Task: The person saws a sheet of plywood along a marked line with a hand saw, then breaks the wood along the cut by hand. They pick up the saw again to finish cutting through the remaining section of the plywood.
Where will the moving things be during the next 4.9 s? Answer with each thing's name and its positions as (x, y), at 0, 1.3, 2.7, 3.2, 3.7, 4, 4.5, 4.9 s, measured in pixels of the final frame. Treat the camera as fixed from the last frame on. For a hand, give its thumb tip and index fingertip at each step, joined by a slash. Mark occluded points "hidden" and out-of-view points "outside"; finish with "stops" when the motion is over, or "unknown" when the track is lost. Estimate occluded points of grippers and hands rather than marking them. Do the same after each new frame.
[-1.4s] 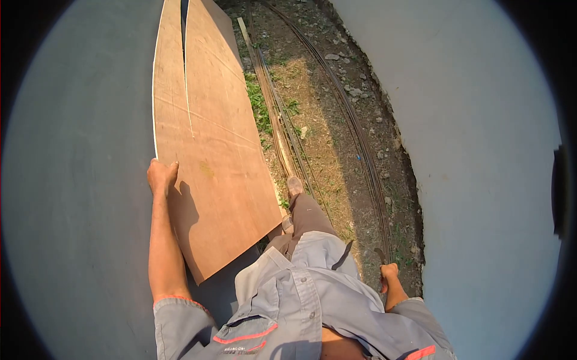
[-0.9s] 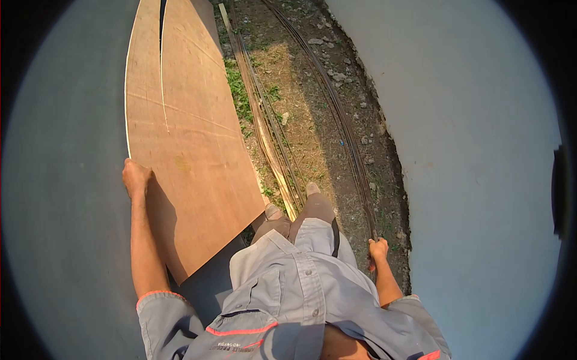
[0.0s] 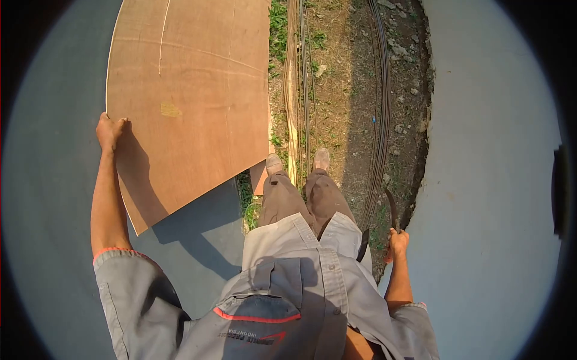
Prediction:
large plywood sheet: (191, 72) (186, 90) (173, 56) (171, 60) (175, 77) (177, 76) (182, 72) (184, 69)
curved hand saw with orange handle: (396, 220) (383, 208) (203, 118) (186, 104) (177, 110) (188, 130) (180, 106) (179, 109)
left hand: (123, 118)/(111, 117) (126, 114)/(113, 112) (130, 115)/(127, 106) stops
right hand: (392, 229)/(394, 233) (381, 219)/(383, 222) (214, 150)/(218, 128) (190, 125)/(196, 105) (179, 129)/(187, 111) (190, 147)/(197, 127) (185, 129)/(191, 109) (182, 131)/(190, 113)

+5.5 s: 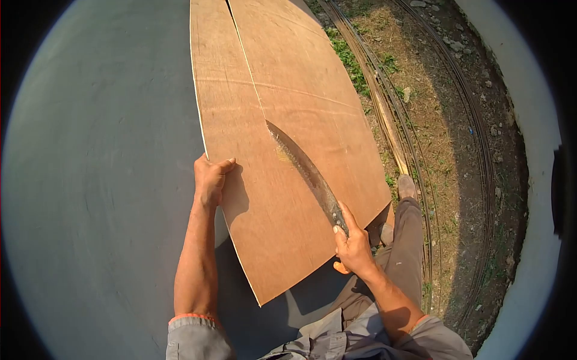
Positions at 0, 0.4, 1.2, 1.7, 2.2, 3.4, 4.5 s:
curved hand saw with orange handle: (325, 196) (322, 193) (312, 188) (332, 216) (331, 219) (329, 222) (337, 233)
right hand: (330, 218)/(334, 193) (325, 212)/(329, 187) (326, 216)/(329, 192) (337, 237)/(340, 211) (336, 238)/(342, 212) (334, 243)/(338, 218) (347, 259)/(350, 235)

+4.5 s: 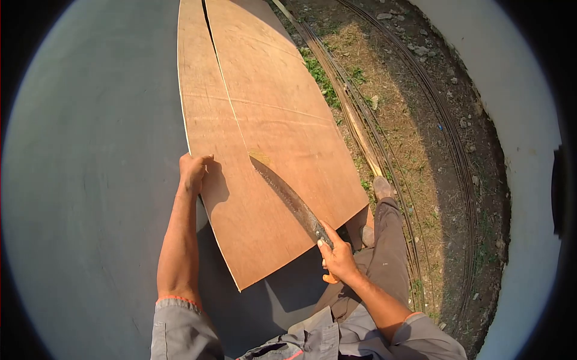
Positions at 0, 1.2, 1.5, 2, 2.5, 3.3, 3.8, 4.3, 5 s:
large plywood sheet: (260, 112) (248, 167) (249, 172) (246, 160) (257, 138) (263, 130) (268, 125) stops
curved hand saw with orange handle: (308, 220) (322, 182) (325, 183) (318, 188) (295, 210) (308, 223) (299, 217) (282, 201) (317, 245)
left hand: (211, 155)/(208, 151) (219, 179)/(213, 181) (222, 183)/(216, 185) (221, 184)/(214, 181) (220, 183)/(214, 177) stops
right hand: (320, 245)/(322, 222) (347, 203)/(343, 185) (347, 203)/(344, 186) (341, 211)/(339, 191) (305, 231)/(307, 205) (319, 250)/(320, 227) (307, 240)/(309, 215) (299, 233)/(300, 210) (327, 270)/(328, 246)

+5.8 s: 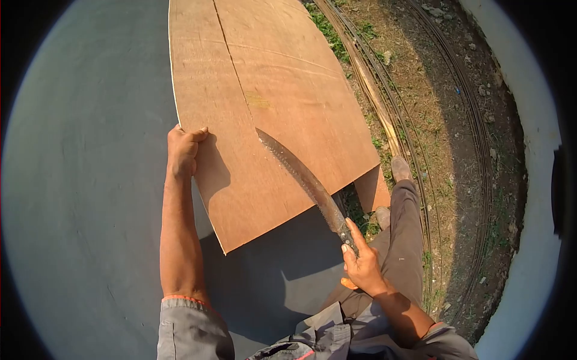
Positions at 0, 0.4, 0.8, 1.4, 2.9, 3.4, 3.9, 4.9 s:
large plywood sheet: (264, 70) (263, 67) (263, 69) (260, 65) (260, 74) (265, 82) (266, 81) (267, 90)
curved hand saw with orange handle: (328, 207) (321, 204) (311, 200) (317, 205) (317, 212) (304, 204) (294, 193) (306, 217)
left hand: (206, 129)/(202, 124) (206, 130)/(203, 124) (206, 127)/(202, 122) (207, 129)/(203, 122) (225, 187)/(219, 180) stops
right hand: (337, 241)/(338, 212) (329, 235)/(331, 206) (327, 233)/(328, 206) (327, 236)/(330, 207) (329, 240)/(330, 210) (317, 234)/(320, 205) (312, 228)/(312, 200) (321, 253)/(325, 225)

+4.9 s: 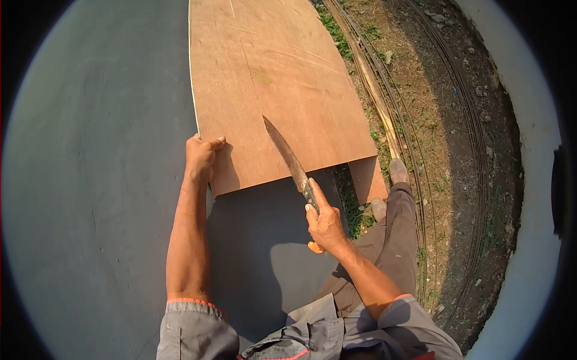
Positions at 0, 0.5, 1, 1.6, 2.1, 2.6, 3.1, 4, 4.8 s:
large plywood sheet: (272, 58) (274, 57) (272, 54) (278, 59) (267, 54) (259, 46) (256, 49) (270, 60) (279, 56)
curved hand saw with orange handle: (299, 175) (320, 204) (333, 211) (322, 215) (297, 177) (327, 189) (331, 186) (307, 176) (305, 170)
left hand: (224, 140)/(220, 135) (223, 139)/(219, 135) (224, 138)/(220, 134) (224, 137)/(220, 133) (224, 140)/(219, 133) (224, 138)/(218, 133) (182, 176)/(226, 162) (263, 176)/(257, 167) (263, 174)/(259, 168)
right hand: (313, 214)/(318, 185) (330, 235)/(335, 206) (338, 243)/(341, 214) (333, 246)/(339, 218) (310, 209)/(314, 183) (346, 219)/(344, 189) (350, 216)/(347, 188) (323, 213)/(326, 185) (315, 206)/(320, 179)

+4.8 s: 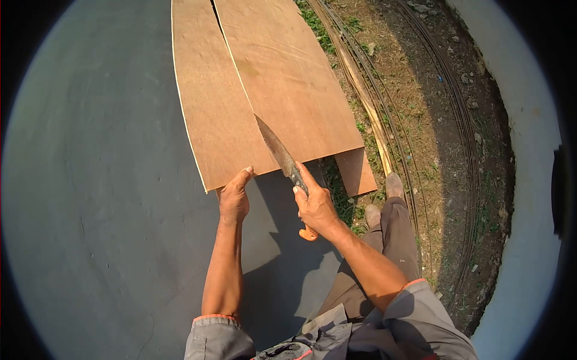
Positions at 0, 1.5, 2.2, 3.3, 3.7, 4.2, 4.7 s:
curved hand saw with orange handle: (288, 164) (325, 215) (321, 207) (302, 194) (298, 186) (303, 194) (338, 232)
right hand: (300, 198)/(304, 172) (335, 244)/(338, 213) (334, 239)/(337, 209) (318, 229)/(320, 200) (314, 226)/(318, 197) (318, 231)/(322, 202) (344, 257)/(348, 226)

